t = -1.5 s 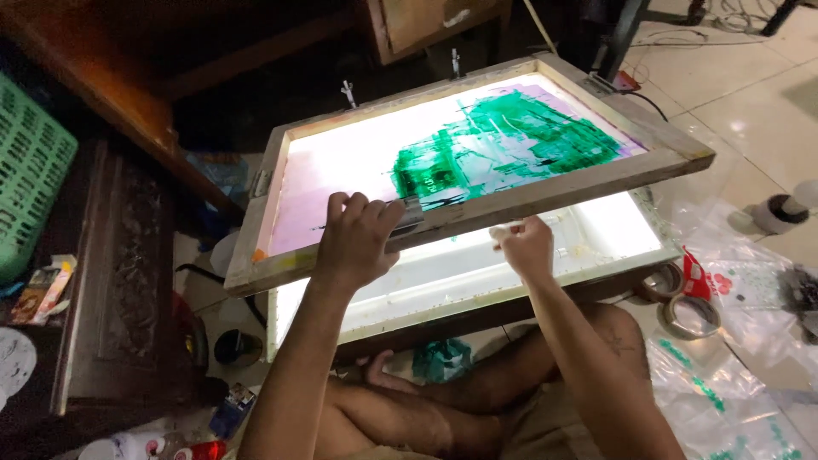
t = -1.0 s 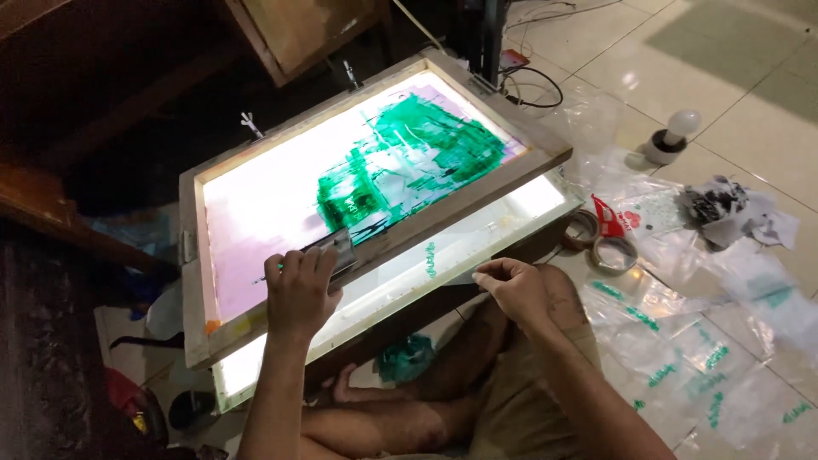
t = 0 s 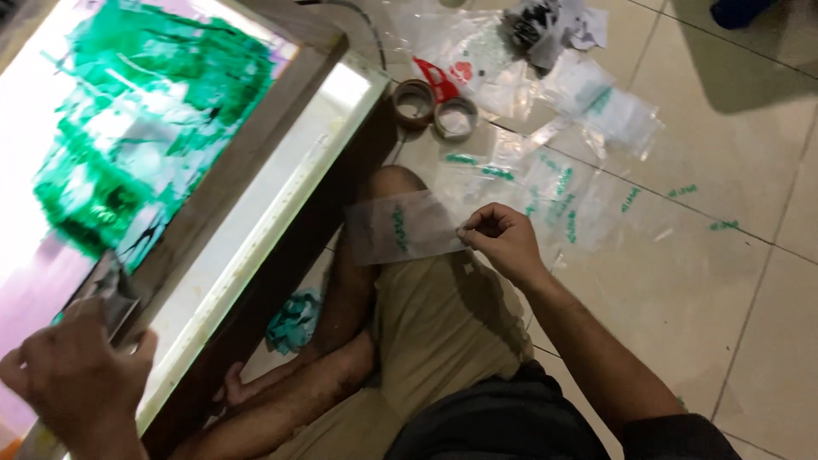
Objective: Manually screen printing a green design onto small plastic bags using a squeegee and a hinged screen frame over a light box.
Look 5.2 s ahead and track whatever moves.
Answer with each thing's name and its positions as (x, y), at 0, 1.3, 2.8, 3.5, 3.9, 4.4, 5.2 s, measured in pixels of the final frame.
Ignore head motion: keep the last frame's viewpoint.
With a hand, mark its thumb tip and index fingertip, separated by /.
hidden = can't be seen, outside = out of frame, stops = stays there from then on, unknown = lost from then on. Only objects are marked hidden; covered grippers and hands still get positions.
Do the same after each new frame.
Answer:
wooden screen printing frame: (96, 153) (153, 144) (120, 140) (59, 231) (33, 223) stops
small metal squeegee: (105, 296) (116, 296) (123, 291) (121, 314) (124, 312) (120, 313) (126, 324)
small clear plastic bag with green print: (403, 227) (609, 366) (680, 402) hidden hidden hidden hidden
small clear plastic bag with green print: hidden hidden (411, 320) (344, 366) (303, 401) (280, 382) (301, 366)
left hand: (137, 329)/(96, 306) (143, 329)/(121, 297) (153, 320)/(116, 300) (166, 337)/(121, 308) (178, 327)/(124, 307) (175, 328)/(129, 302) (183, 337)/(137, 316)
right hand: (464, 234)/(469, 229) (628, 291)/(643, 293) (435, 322)/(422, 291) (354, 347)/(349, 331) (301, 376)/(295, 365) (277, 355)/(272, 345) (300, 336)/(291, 328)

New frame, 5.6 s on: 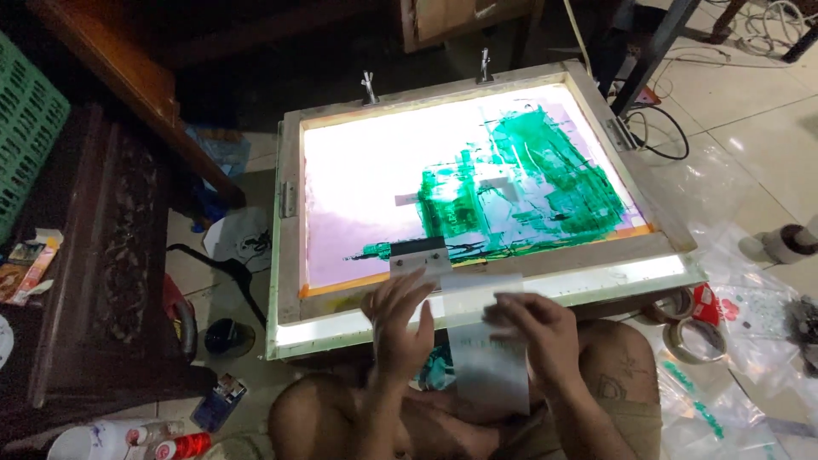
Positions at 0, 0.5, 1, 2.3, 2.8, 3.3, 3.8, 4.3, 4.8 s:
small clear plastic bag with green print: (488, 342) (469, 276) (468, 273) (470, 411) (470, 332) (471, 327) (481, 334) (493, 314) (486, 305)
left hand: (429, 308)/(431, 288) (446, 327)/(448, 319) (443, 327)/(445, 318) (471, 394)/(474, 387) (451, 312)/(442, 308) (426, 328)/(418, 313) (431, 335)/(404, 310) (411, 304)/(421, 273) (416, 286)/(446, 257)
right hand: (506, 304)/(498, 300) (500, 237)/(492, 230) (497, 231)/(491, 226) (457, 368)/(441, 342) (480, 372)/(483, 359) (533, 318)/(530, 329) (495, 350)/(478, 359) (508, 329)/(498, 340) (530, 336)/(542, 334)

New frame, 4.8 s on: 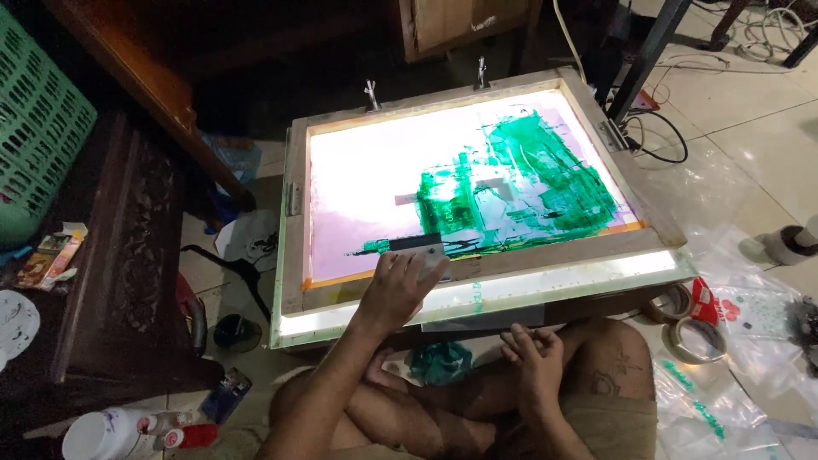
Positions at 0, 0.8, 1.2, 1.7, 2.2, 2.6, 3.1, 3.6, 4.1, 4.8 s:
wooden screen printing frame: (456, 184) (469, 204) (483, 221) (477, 211) stops
small metal squeegee: (418, 257) (421, 262) (431, 260) (428, 248) (428, 249) (429, 245) stops
small clear plastic bag with green print: (481, 302) (486, 313) (490, 306) (481, 301) (463, 276) stops
left hand: (412, 282)/(441, 253) (419, 271)/(433, 280) (432, 276)/(443, 280) (420, 267)/(437, 266) stops
right hand: (522, 330)/(534, 329) (482, 360)/(495, 321) (479, 349)/(481, 312) (492, 350)/(489, 315) (465, 302)/(465, 275) (481, 283)/(487, 261) stops

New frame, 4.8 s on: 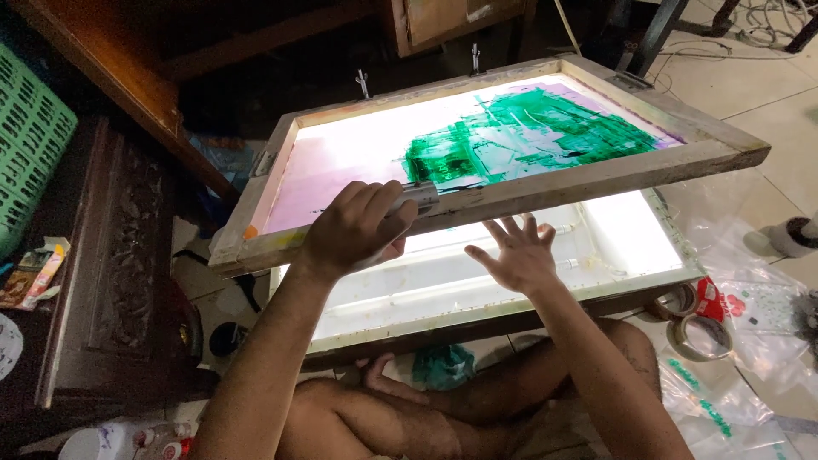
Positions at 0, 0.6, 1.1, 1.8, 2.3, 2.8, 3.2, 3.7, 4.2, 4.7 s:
wooden screen printing frame: (460, 147) (453, 151) (430, 135) (419, 131) stops
small metal squeegee: (409, 198) (405, 213) (399, 227) (402, 237) (409, 256) (409, 256) (407, 241) (416, 212) (396, 206) (458, 195)
left hand: (395, 215)/(413, 206) (396, 233)/(403, 224) (393, 233)/(394, 233) (395, 262)/(396, 224) unknown
right hand: (472, 246)/(485, 221) (532, 230)/(536, 244) (486, 238)/(494, 249) (483, 276)/(489, 276) (455, 345)/(456, 341) (434, 374)/(439, 365) (416, 259)/(387, 222) (412, 194)/(403, 189) (397, 185)/(395, 190) (458, 170)/(452, 173)

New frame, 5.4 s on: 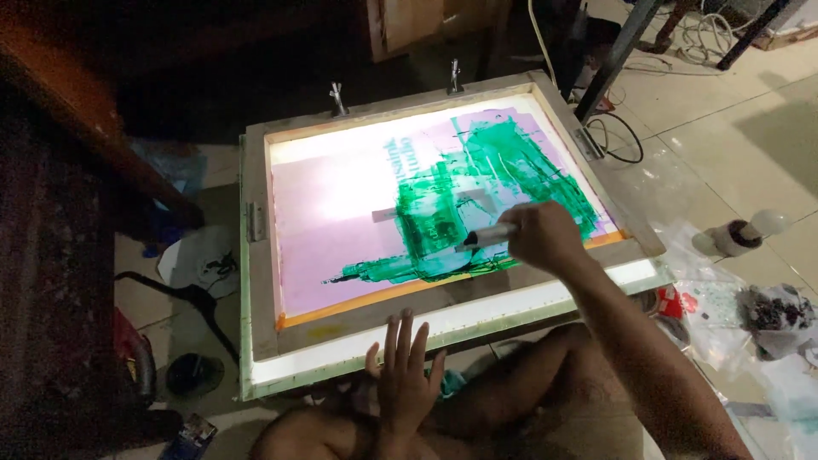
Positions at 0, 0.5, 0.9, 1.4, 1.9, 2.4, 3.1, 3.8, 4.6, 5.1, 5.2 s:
small metal squeegee: (493, 235) (491, 219) (498, 191) (477, 190) (512, 195) (527, 214) (564, 175) (500, 215) (483, 185) (487, 238) (494, 237)
right hand: (516, 231)/(501, 226) (517, 217)/(507, 213) (529, 193)/(508, 185) (501, 189)/(488, 184) (548, 204)/(534, 194) (537, 232)/(543, 215) (567, 188)/(587, 172) (502, 233)/(515, 223) (484, 203)/(495, 189) (499, 252)/(495, 237) (507, 253)/(496, 235)

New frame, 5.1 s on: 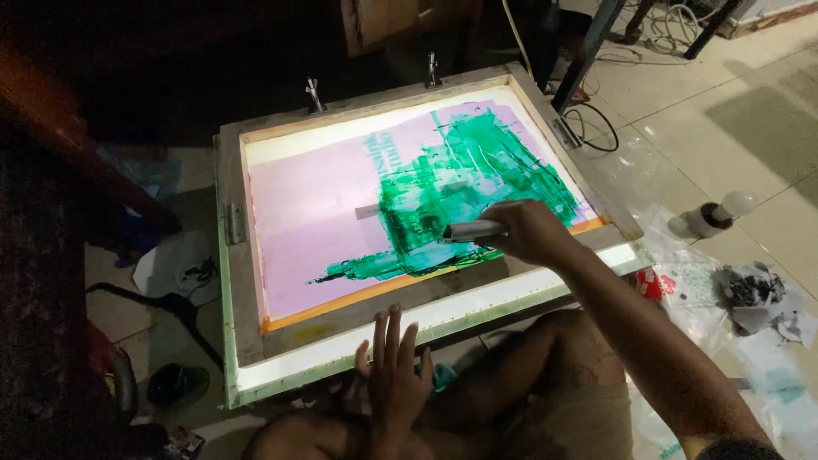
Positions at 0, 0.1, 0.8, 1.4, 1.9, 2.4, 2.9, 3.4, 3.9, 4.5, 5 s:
small metal squeegee: (473, 231) (480, 230) (457, 217) (475, 246) (467, 264) (488, 257) (463, 225) (484, 265) (458, 206) (426, 223) (393, 286)
left hand: (426, 351)/(415, 326) (426, 351)/(415, 325) (427, 348)/(417, 324) (427, 347)/(416, 324) (426, 347)/(415, 325) (425, 351)/(416, 327) (427, 350)/(416, 327) (428, 350)/(418, 328) (428, 353)/(419, 329) (431, 350)/(419, 327) (432, 351)/(420, 341)
right hand: (485, 244)/(481, 229) (494, 244)/(483, 227) (475, 222)/(464, 212) (500, 243)/(481, 234) (492, 265)/(476, 256) (509, 250)/(489, 243) (484, 223)/(470, 218) (504, 254)/(489, 256) (479, 203)/(464, 199) (460, 228)/(437, 209) (412, 289)/(398, 282)

